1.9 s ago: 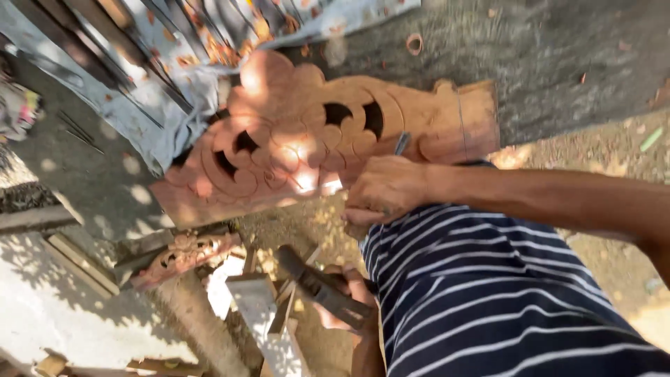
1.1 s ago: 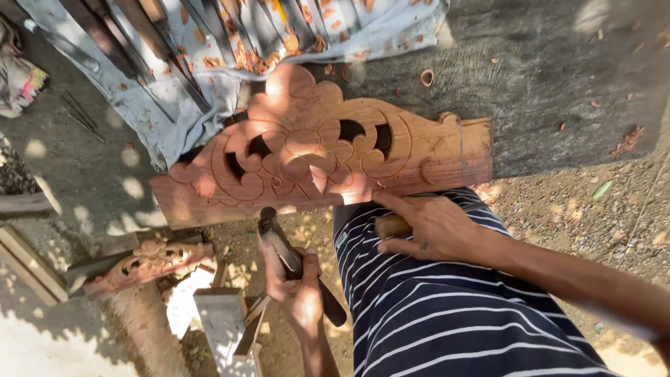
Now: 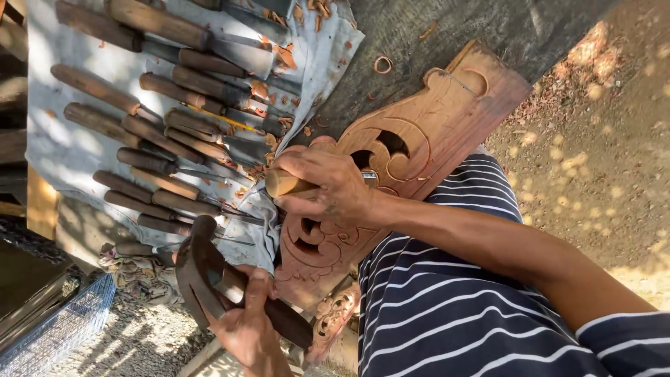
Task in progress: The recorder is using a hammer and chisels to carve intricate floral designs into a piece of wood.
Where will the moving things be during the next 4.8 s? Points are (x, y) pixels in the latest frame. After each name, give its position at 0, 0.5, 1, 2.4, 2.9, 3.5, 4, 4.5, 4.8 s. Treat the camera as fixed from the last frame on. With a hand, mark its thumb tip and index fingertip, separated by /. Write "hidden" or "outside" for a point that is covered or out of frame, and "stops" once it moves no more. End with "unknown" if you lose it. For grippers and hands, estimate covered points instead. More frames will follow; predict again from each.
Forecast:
claw hammer: (230, 285) (231, 265) (215, 247) (288, 270) (300, 270) (308, 252) (322, 243) (346, 294) (407, 326)
wooden-handled carving chisel: (304, 181) (308, 167) (303, 182) (325, 223) (367, 256) (386, 160) (496, 52) (378, 84) (337, 177)
left hand: (262, 275)/(191, 254) (266, 258)/(188, 237) (264, 238)/(254, 226) (312, 256)/(265, 243) (318, 264)/(267, 250) (333, 255)/(301, 238) (344, 252)/(309, 234) (360, 277)/(326, 279) (409, 325)/(367, 322)
right hand: (285, 202)/(277, 164) (289, 185)/(286, 148) (292, 194)/(283, 165) (319, 242)/(305, 224) (362, 273)/(352, 247) (382, 170)/(364, 143) (470, 76)/(464, 4) (369, 100)/(354, 81) (331, 196)/(328, 189)

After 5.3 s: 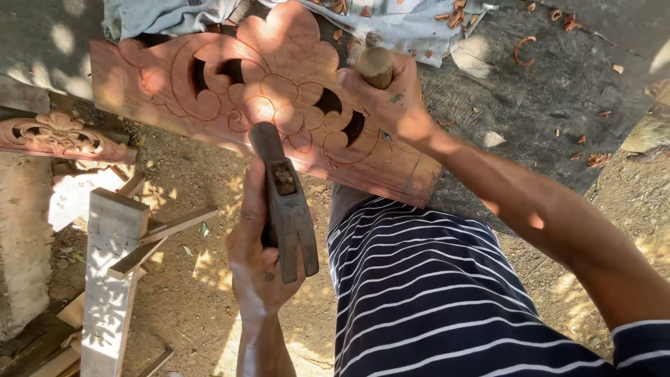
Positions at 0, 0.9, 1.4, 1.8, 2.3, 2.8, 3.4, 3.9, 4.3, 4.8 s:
claw hammer: (283, 204) (308, 158) (344, 35) (295, 25) (348, 86) (283, 30) (259, 29) (331, 122) (320, 123) (344, 115)
wooden-handled carving chisel: (377, 79) (380, 79) (384, 75) (367, 71) (372, 120) (359, 77) (354, 85) (397, 110) (466, 53) (418, 73)
left hand: (268, 237)/(258, 165) (330, 177)/(267, 96) (338, 60)/(331, 1) (317, 39)/(313, 5) (323, 73)/(326, 7) (304, 54)/(281, 23) (299, 91)/(272, 28) (329, 146)/(313, 69) (336, 146)/(302, 65) (348, 146)/(326, 61)
right hand: (342, 73)/(357, 93) (344, 75)/(360, 94) (351, 68)/(361, 79) (338, 75)/(351, 89) (343, 84)/(346, 84) (332, 86)/(348, 100) (327, 103)/(340, 106) (385, 125)/(392, 116) (435, 47)/(455, 39) (386, 76)/(403, 85)

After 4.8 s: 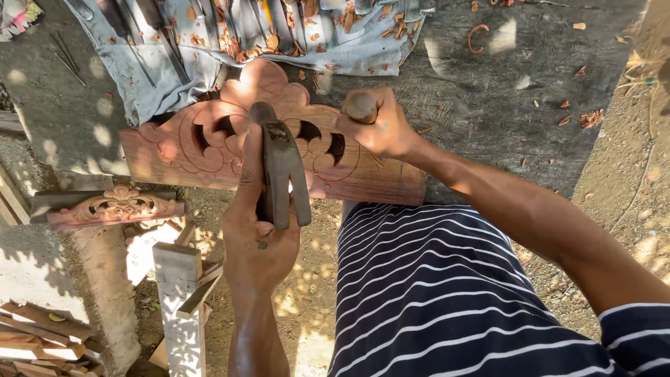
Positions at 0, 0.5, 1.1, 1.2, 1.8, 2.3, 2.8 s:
claw hammer: (280, 170) (242, 140) (349, 91) (320, 45) (431, 46) (456, 64) (458, 60)
wooden-handled carving chisel: (363, 115) (361, 120) (377, 127) (369, 100) (402, 100) (407, 109) (424, 96)
left hand: (293, 193)/(252, 133) (250, 150)/(229, 103) (326, 136)/(352, 61) (325, 95)/(330, 17) (392, 104)/(438, 26) (433, 62)/(483, 5) (421, 106)/(474, 30)
right hand: (335, 123)/(352, 127) (337, 129)/(351, 129) (349, 115)/(355, 111) (347, 109)/(354, 109) (382, 96)/(393, 109) (389, 89)/(396, 90) (396, 91)/(402, 89)

